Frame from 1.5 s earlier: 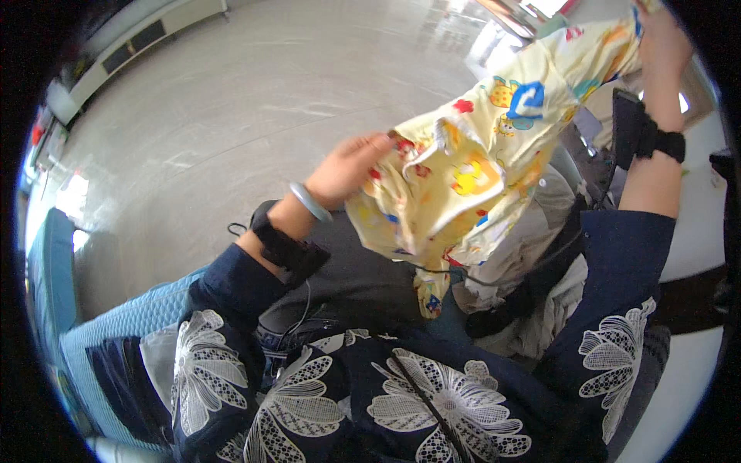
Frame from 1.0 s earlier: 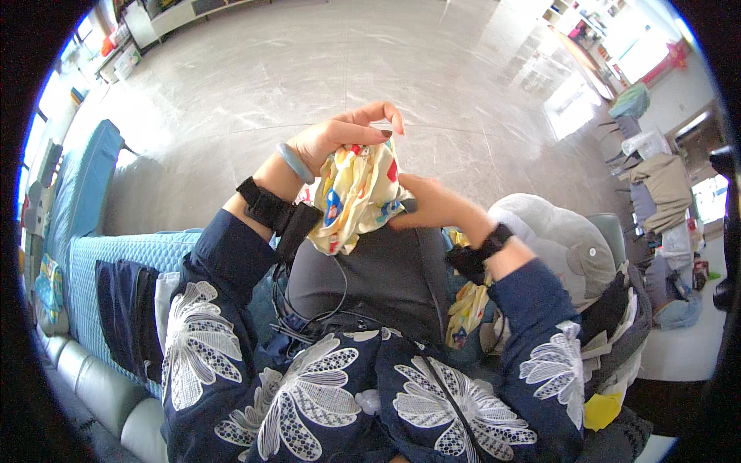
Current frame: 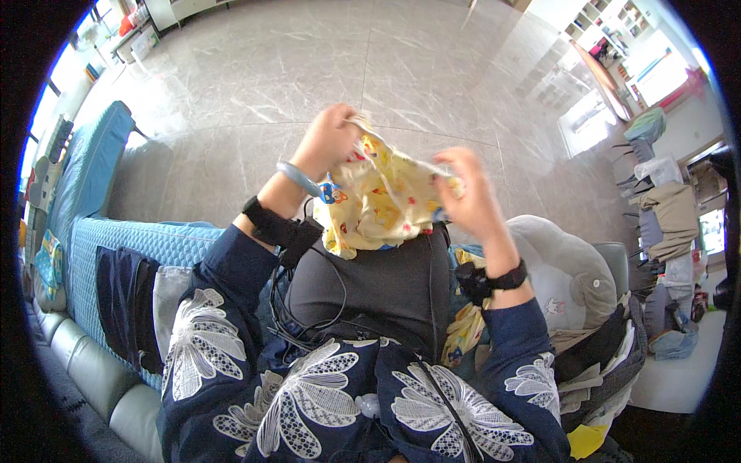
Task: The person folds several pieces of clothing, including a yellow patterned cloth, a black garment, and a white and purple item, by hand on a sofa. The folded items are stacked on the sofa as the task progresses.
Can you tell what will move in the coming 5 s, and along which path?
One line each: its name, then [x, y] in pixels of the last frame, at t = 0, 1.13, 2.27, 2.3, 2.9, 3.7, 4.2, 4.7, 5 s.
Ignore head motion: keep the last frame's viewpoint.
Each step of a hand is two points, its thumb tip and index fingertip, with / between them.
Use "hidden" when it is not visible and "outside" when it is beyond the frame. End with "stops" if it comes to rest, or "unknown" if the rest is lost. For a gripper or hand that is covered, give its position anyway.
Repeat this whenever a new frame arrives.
yellow cartoon-print shirt: [380, 199] [380, 225] [418, 180] [417, 177] [421, 177] [341, 173] [449, 221] [387, 188] [401, 159]
left hand: [353, 130]/[358, 126] [323, 154]/[331, 157] [319, 158]/[294, 160] [316, 153]/[296, 159] [309, 152]/[291, 151] [418, 168]/[409, 158] [473, 317]/[464, 309] [323, 98]/[329, 107] [341, 90]/[351, 107]
right hand: [437, 178]/[439, 159] [369, 258]/[355, 231] [585, 149]/[572, 138] [584, 147]/[570, 135] [600, 144]/[584, 127] [426, 189]/[417, 172] [437, 144]/[427, 121] [401, 231]/[384, 203] [585, 137]/[600, 125]

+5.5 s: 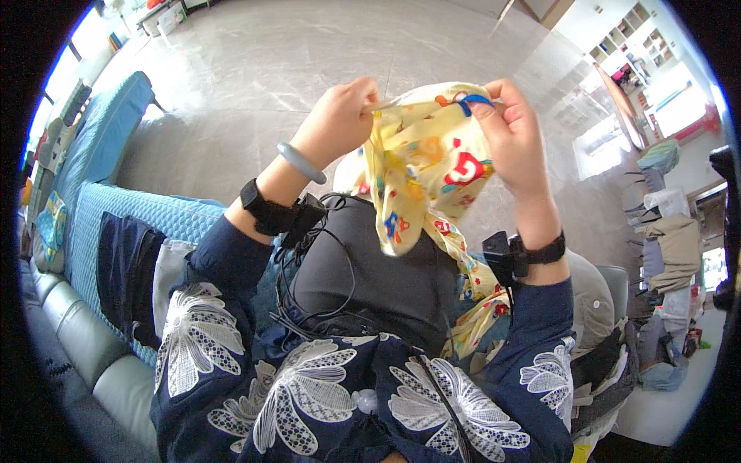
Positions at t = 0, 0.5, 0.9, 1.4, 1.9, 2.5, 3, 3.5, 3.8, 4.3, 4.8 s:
yellow cartoon-print shirt: [426, 156] [414, 167] [395, 149] [458, 171] [405, 171] [407, 148] [448, 156] [390, 182] [411, 170] [410, 154] [430, 150]
left hand: [371, 111]/[370, 98] [388, 110]/[390, 102] [455, 215]/[461, 190] [455, 256]/[456, 243] [333, 82]/[337, 97] [422, 68]/[447, 88] [369, 148]/[369, 132] [349, 129]/[323, 123] [341, 95]/[345, 74] [335, 56]/[313, 56] [308, 39]/[327, 39]
right hand: [469, 102]/[468, 106] [482, 155]/[477, 149] [417, 164]/[414, 146] [465, 105]/[449, 87] [463, 196]/[443, 162] [480, 131]/[496, 89] [567, 91]/[553, 102] [513, 193]/[514, 164] [528, 192]/[530, 153] [547, 143]/[539, 137] [598, 125]/[588, 110]

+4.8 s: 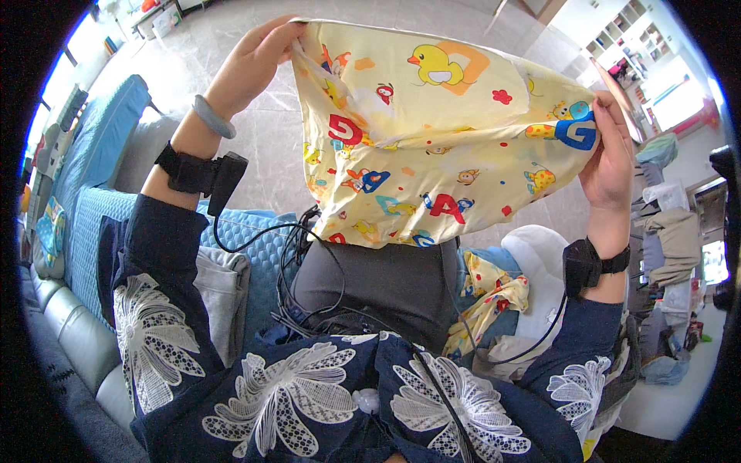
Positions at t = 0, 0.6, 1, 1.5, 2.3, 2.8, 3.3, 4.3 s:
yellow cartoon-print shirt: [423, 139] [452, 194] [415, 224] [414, 217] [455, 134] [413, 154] [448, 119] [415, 123]
left hand: [293, 30]/[313, 30] [317, 206]/[328, 202] [368, 266]/[372, 264] [404, 274]/[406, 259] outside [254, 4]/outside outside outside
right hand: [601, 109]/[589, 93] [599, 113]/[588, 102] [523, 180]/[519, 183] [546, 182]/[540, 183] [672, 152]/[672, 140] [637, 146]/[633, 143] [670, 140]/[659, 145] [498, 7]/[491, 6]

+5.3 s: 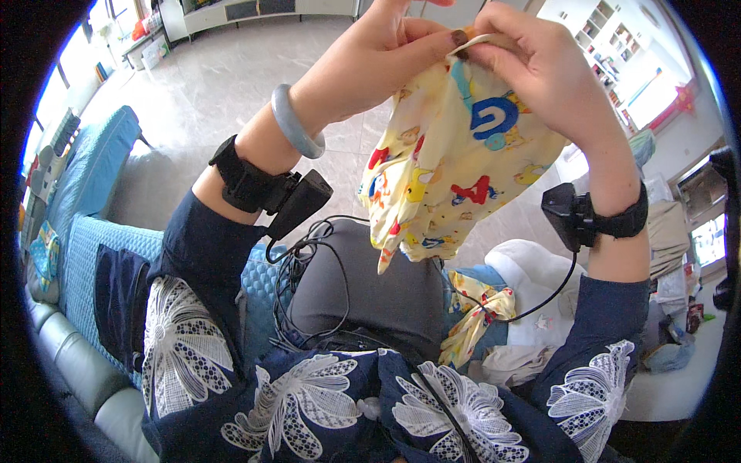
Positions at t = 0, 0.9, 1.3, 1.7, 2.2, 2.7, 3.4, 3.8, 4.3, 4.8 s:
yellow cartoon-print shirt: [452, 162] [491, 134] [494, 130] [493, 139] [444, 137] [408, 190] [401, 287] [405, 304] [398, 290] [400, 280]
left hand: [446, 41]/[446, 11] [425, 130]/[442, 112] [429, 153]/[424, 147] [348, 71]/[351, 72] [338, 83]/[328, 61] [252, 184]/[246, 176] [308, 238]/[317, 222] [414, 284]/[430, 250] [382, 367]/[407, 336] [378, 316]/[379, 304]
right hand: [478, 47]/[488, 45] [525, 12]/[546, 15] outside/[541, 1] [583, 55]/[586, 62] [517, 96]/[525, 63] [503, 231]/[504, 217] [421, 381]/[413, 373] [411, 380]/[411, 374] [446, 365]/[453, 359] [436, 246]/[442, 250]

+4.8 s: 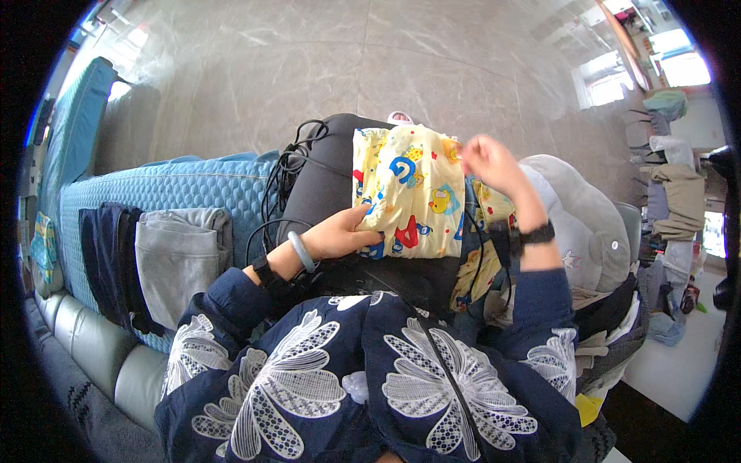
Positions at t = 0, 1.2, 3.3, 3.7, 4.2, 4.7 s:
yellow cartoon-print shirt: [410, 193] [233, 206] hidden hidden hidden hidden
yellow cartoon-print pants: [489, 237] [489, 237] [606, 136] outside [403, 7] outside
left hand: [382, 239]/[385, 221] [257, 183]/[273, 160] [486, 100]/[484, 79] [517, 15]/outside outside outside
right hand: [456, 152]/[464, 157] [329, 91]/[315, 92] [630, 136]/[623, 124] unknown

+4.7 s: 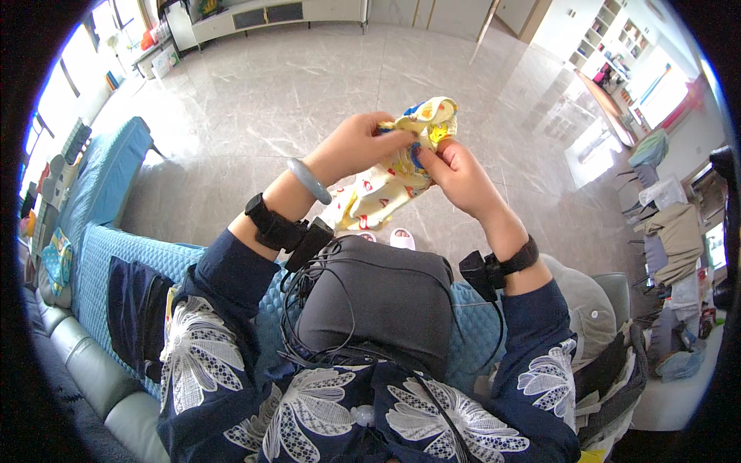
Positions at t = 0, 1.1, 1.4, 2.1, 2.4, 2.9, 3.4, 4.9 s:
yellow cartoon-print pants: [391, 179] [398, 169] [405, 162] [410, 144] [396, 161] [394, 167] [403, 146] [402, 142]
left hand: [408, 138]/[403, 136] [380, 103]/[373, 105] [409, 89]/[403, 87] [349, 61]/[365, 58] [355, 89]/[366, 68] [340, 90]/[319, 86] [349, 65]/[343, 66] [414, 72]/[394, 73]
right hand: [418, 155]/[411, 153] [465, 146]/[468, 140] [446, 90]/[438, 87] [493, 108]/[489, 98] [493, 137]/[472, 138] [498, 144]/[486, 151] [505, 110]/[512, 116] [441, 76]/[452, 95]

